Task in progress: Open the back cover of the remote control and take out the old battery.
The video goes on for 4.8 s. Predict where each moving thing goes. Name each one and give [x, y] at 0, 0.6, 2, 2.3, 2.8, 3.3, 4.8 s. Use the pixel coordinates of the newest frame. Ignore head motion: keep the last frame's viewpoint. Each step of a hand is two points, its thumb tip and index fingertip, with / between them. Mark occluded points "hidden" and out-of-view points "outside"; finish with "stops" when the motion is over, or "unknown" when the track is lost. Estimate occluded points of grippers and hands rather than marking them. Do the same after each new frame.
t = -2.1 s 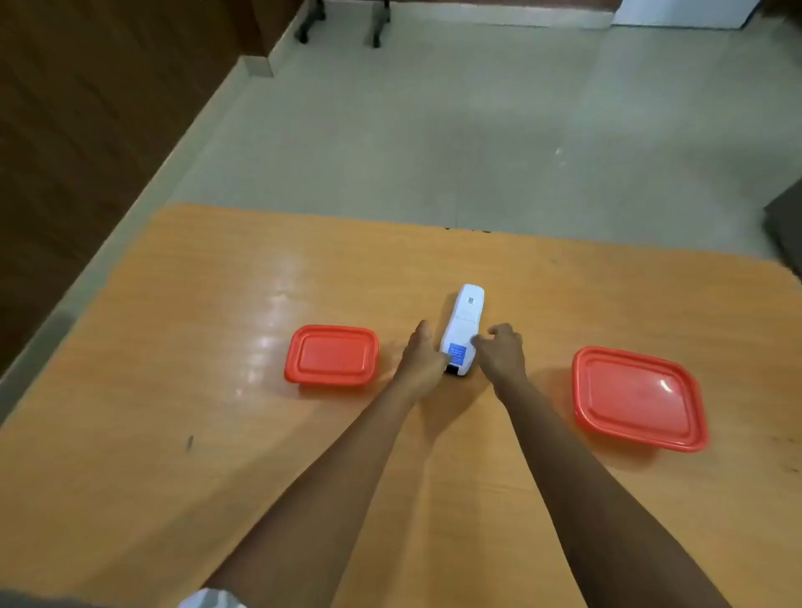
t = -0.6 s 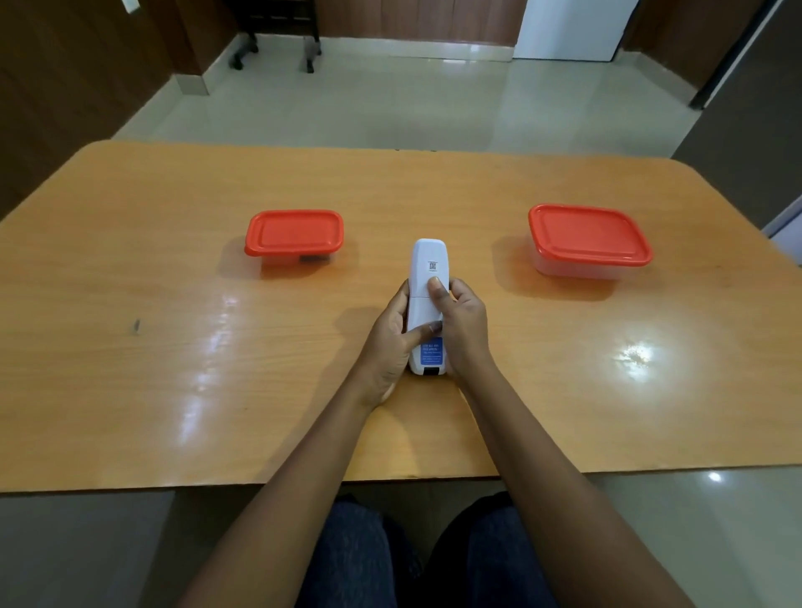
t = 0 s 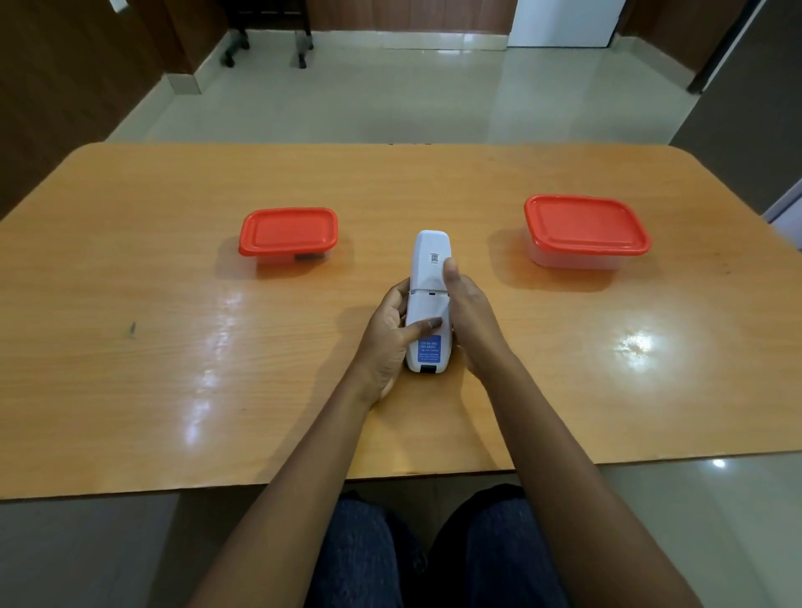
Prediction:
white remote control: [429, 307] [422, 306] [421, 304] [423, 304] [418, 310] [414, 313] [411, 311]
white battery cover: [431, 259] [425, 250] hidden hidden [469, 299] [487, 300] [487, 300]
red battery: hidden hidden [428, 257] [429, 257] [464, 272] [445, 331] hidden
left hand: [437, 320]/[426, 279] [433, 316]/[426, 276] [432, 313]/[423, 272] [432, 312]/[423, 272] [419, 302]/[416, 275] [399, 277]/[414, 282] [402, 251]/[400, 256]
right hand: [443, 258]/[427, 284] [420, 245]/[438, 222] [437, 287]/[431, 268] [430, 277]/[421, 255] [462, 270]/[482, 280] [421, 294]/[419, 306] [415, 289]/[408, 295]

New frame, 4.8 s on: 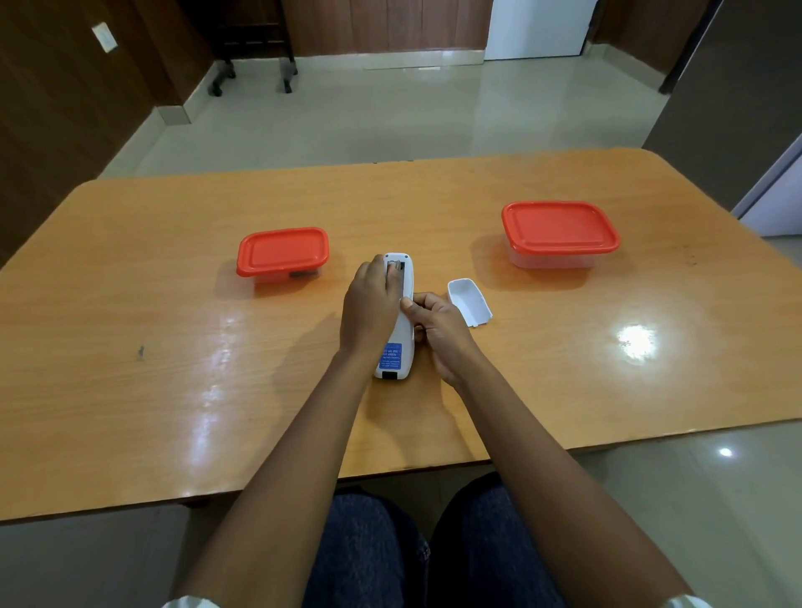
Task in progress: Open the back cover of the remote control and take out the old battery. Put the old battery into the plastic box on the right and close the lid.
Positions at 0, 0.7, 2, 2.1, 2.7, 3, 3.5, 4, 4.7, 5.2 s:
white remote control: [400, 317] [401, 320] [391, 319] [391, 319] [389, 320] [390, 319] [388, 322] [390, 322] [393, 319] [400, 337]
red battery: hidden [391, 270] [390, 274] [391, 273] [388, 285] [389, 284] [385, 284] [386, 276] [379, 271] [365, 283]
left hand: [388, 263]/[387, 267] [389, 270]/[383, 275] [394, 277]/[396, 260] [395, 277]/[397, 259] [392, 264]/[393, 266] [388, 266]/[392, 264] [385, 265]/[382, 268] [389, 275]/[387, 270] [380, 271]/[386, 269] [365, 278]/[373, 273]
right hand: [402, 297]/[396, 303] [401, 297]/[396, 305] [398, 300]/[397, 309] [399, 300]/[397, 309] [399, 302]/[395, 311] [398, 301]/[393, 308] [396, 302]/[391, 312] [396, 299]/[389, 308] [399, 301]/[398, 314] [402, 312]/[418, 324]

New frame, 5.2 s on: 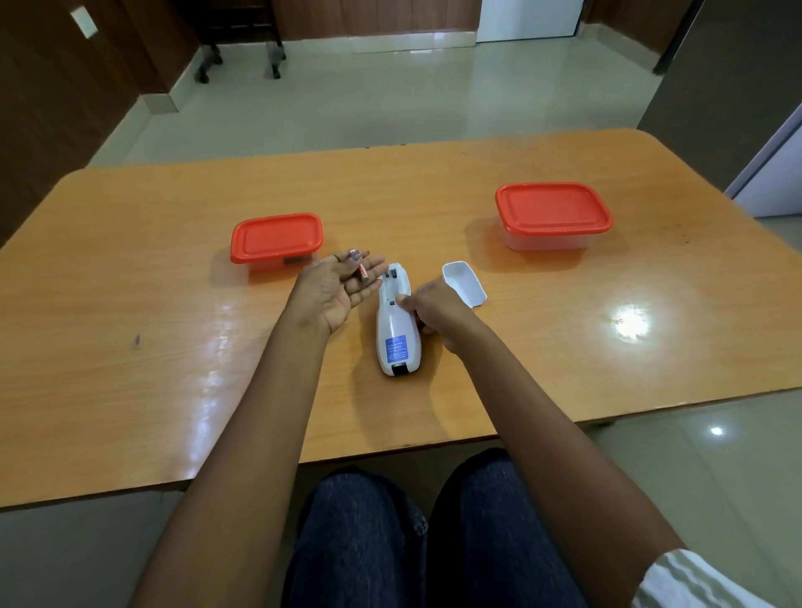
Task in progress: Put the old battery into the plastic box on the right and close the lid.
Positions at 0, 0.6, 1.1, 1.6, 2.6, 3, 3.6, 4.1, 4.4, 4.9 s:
red battery: hidden [430, 279] [429, 293] [517, 313] [531, 337] stops
red battery: [361, 267] [388, 274] [415, 291] [449, 302] [513, 324] [503, 331] stops
large red lid: [553, 208] [553, 208] [553, 208] [553, 208] [553, 208] [553, 208] [560, 217] [566, 217] [571, 205] [684, 186]
large clear plastic box: [548, 239] [548, 239] [548, 239] [548, 239] [548, 239] [548, 239] [539, 248] [548, 245] [560, 238] [579, 231]
left hand: [361, 261]/[368, 256] [386, 267]/[392, 264] [414, 283]/[429, 275] [485, 304]/[489, 301] [517, 313]/[506, 313] [502, 275]/[502, 282] [524, 262]/[478, 207] [560, 268]/[501, 185] [569, 264]/[516, 178] [564, 265]/[513, 198]
right hand: [398, 295]/[415, 306] [407, 281]/[412, 281] [440, 295]/[429, 292] [523, 317]/[513, 304] [525, 320]/[530, 320] [549, 285]/[543, 293] [526, 246]/[524, 230] [566, 229]/[563, 223] [585, 212]/[579, 218] [760, 169]/[734, 182]

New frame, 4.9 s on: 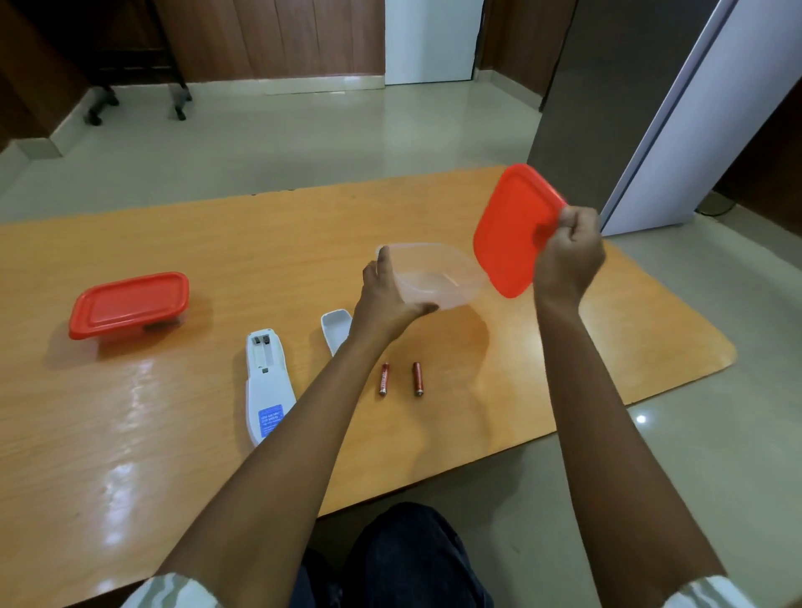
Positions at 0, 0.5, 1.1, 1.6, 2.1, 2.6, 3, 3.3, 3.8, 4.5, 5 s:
red battery: [417, 379] [417, 379] [425, 342] [432, 309] [422, 303] [413, 297] [413, 297] hidden hidden hidden hidden
red battery: [383, 380] [383, 380] [390, 347] [396, 319] [410, 296] [399, 300] [399, 300] hidden hidden hidden hidden
large red lid: [518, 229] [488, 347] [475, 356] [475, 356] [475, 356] [473, 358] [513, 274] [451, 246] [427, 263] stops
large clear plastic box: [432, 277] [426, 285] [420, 280] [420, 280] [420, 280] [420, 280] [420, 280] [420, 280] [427, 293] [432, 302] [434, 310]
left hand: [435, 306]/[382, 244] [385, 305]/[378, 275] [386, 367]/[387, 362] [388, 306]/[390, 301] [386, 266]/[391, 265] [423, 373]/[432, 351] [391, 298]/[397, 281] [363, 271]/[373, 287] [397, 275]/[389, 299] [388, 299]/[390, 295] [415, 268]/[390, 272]
right hand: [573, 212]/[556, 224] [560, 336]/[556, 325] [419, 368]/[419, 354] [434, 301]/[423, 294] [436, 270]/[424, 263] [517, 328]/[522, 325] [549, 233]/[539, 227] [422, 261]/[418, 253] [491, 251]/[494, 268] [475, 275]/[477, 279] [486, 271]/[484, 283]

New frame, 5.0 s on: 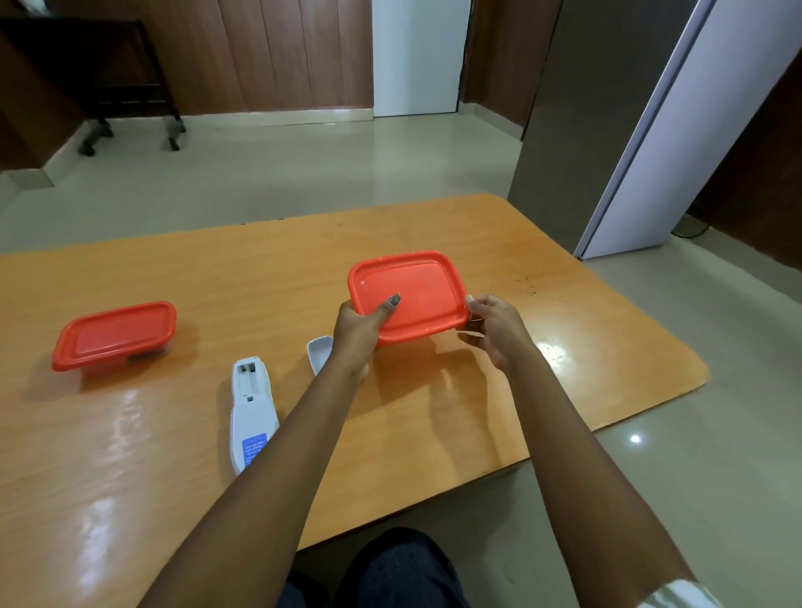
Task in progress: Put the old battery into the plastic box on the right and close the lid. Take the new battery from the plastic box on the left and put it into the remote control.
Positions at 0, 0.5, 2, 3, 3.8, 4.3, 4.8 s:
large red lid: [409, 295] [435, 326] [481, 234] [467, 197] stops
large clear plastic box: [415, 336] hidden [483, 260] [469, 215] stops
small red lid: [115, 335] [115, 335] [115, 335] [115, 335] [115, 335] [115, 335] [150, 324]
left hand: [398, 295]/[375, 299] [423, 320]/[395, 297] [468, 248]/[452, 229] [457, 212]/[458, 207] [283, 320]/[302, 322] [37, 386]/[48, 365] [49, 414]/[18, 373]
right hand: [467, 297]/[465, 308] [451, 280]/[452, 295] [515, 233]/[516, 239] [504, 215]/[501, 213] [382, 334]/[365, 329] [195, 368]/[167, 365] [72, 373]/[85, 334]

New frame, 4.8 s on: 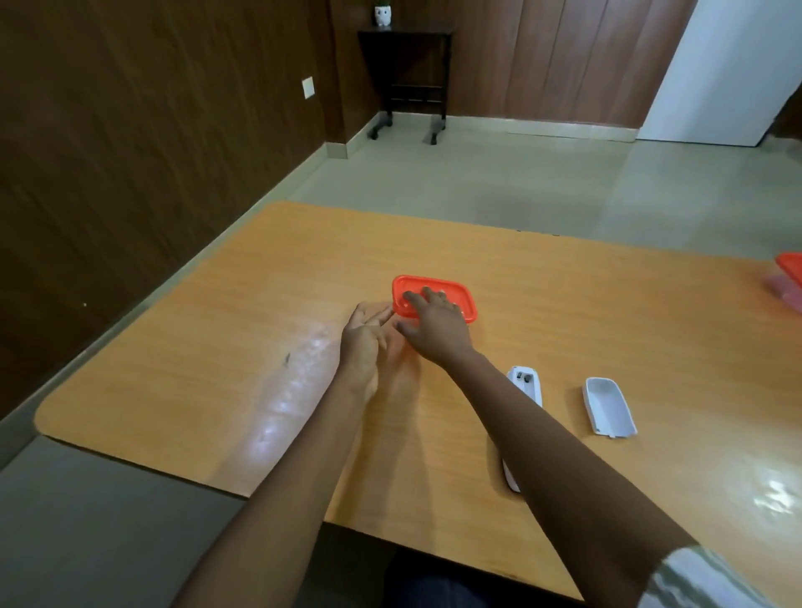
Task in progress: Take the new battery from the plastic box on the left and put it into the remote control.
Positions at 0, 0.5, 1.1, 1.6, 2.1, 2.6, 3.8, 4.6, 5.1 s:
small red lid: [435, 298] [406, 340] [388, 321] [480, 361] [433, 445] stops
small clear plastic box: [420, 318] [379, 367] [384, 361] [400, 357] [406, 366] stops
green and black battery: hidden hidden hidden [418, 347] [416, 349] [416, 345] [499, 382] [512, 397] [508, 392]
green and black battery: hidden hidden hidden hidden [426, 366] [427, 364] [538, 388] [532, 383] [530, 383]
left hand: [381, 348]/[363, 307] [396, 368]/[370, 330] [409, 388]/[372, 346] [414, 394]/[352, 333] [386, 345]/[397, 333] [415, 341]/[413, 335] [502, 368]/[499, 362] [518, 377]/[522, 376] [521, 370]/[524, 374]
right hand: [397, 322]/[407, 294] [383, 370]/[380, 343] [403, 331]/[402, 337] [540, 323]/[523, 319] [450, 352]/[442, 343] [452, 344]/[438, 330] [542, 375]/[543, 368] [545, 386]/[554, 382] [533, 400]/[525, 374]

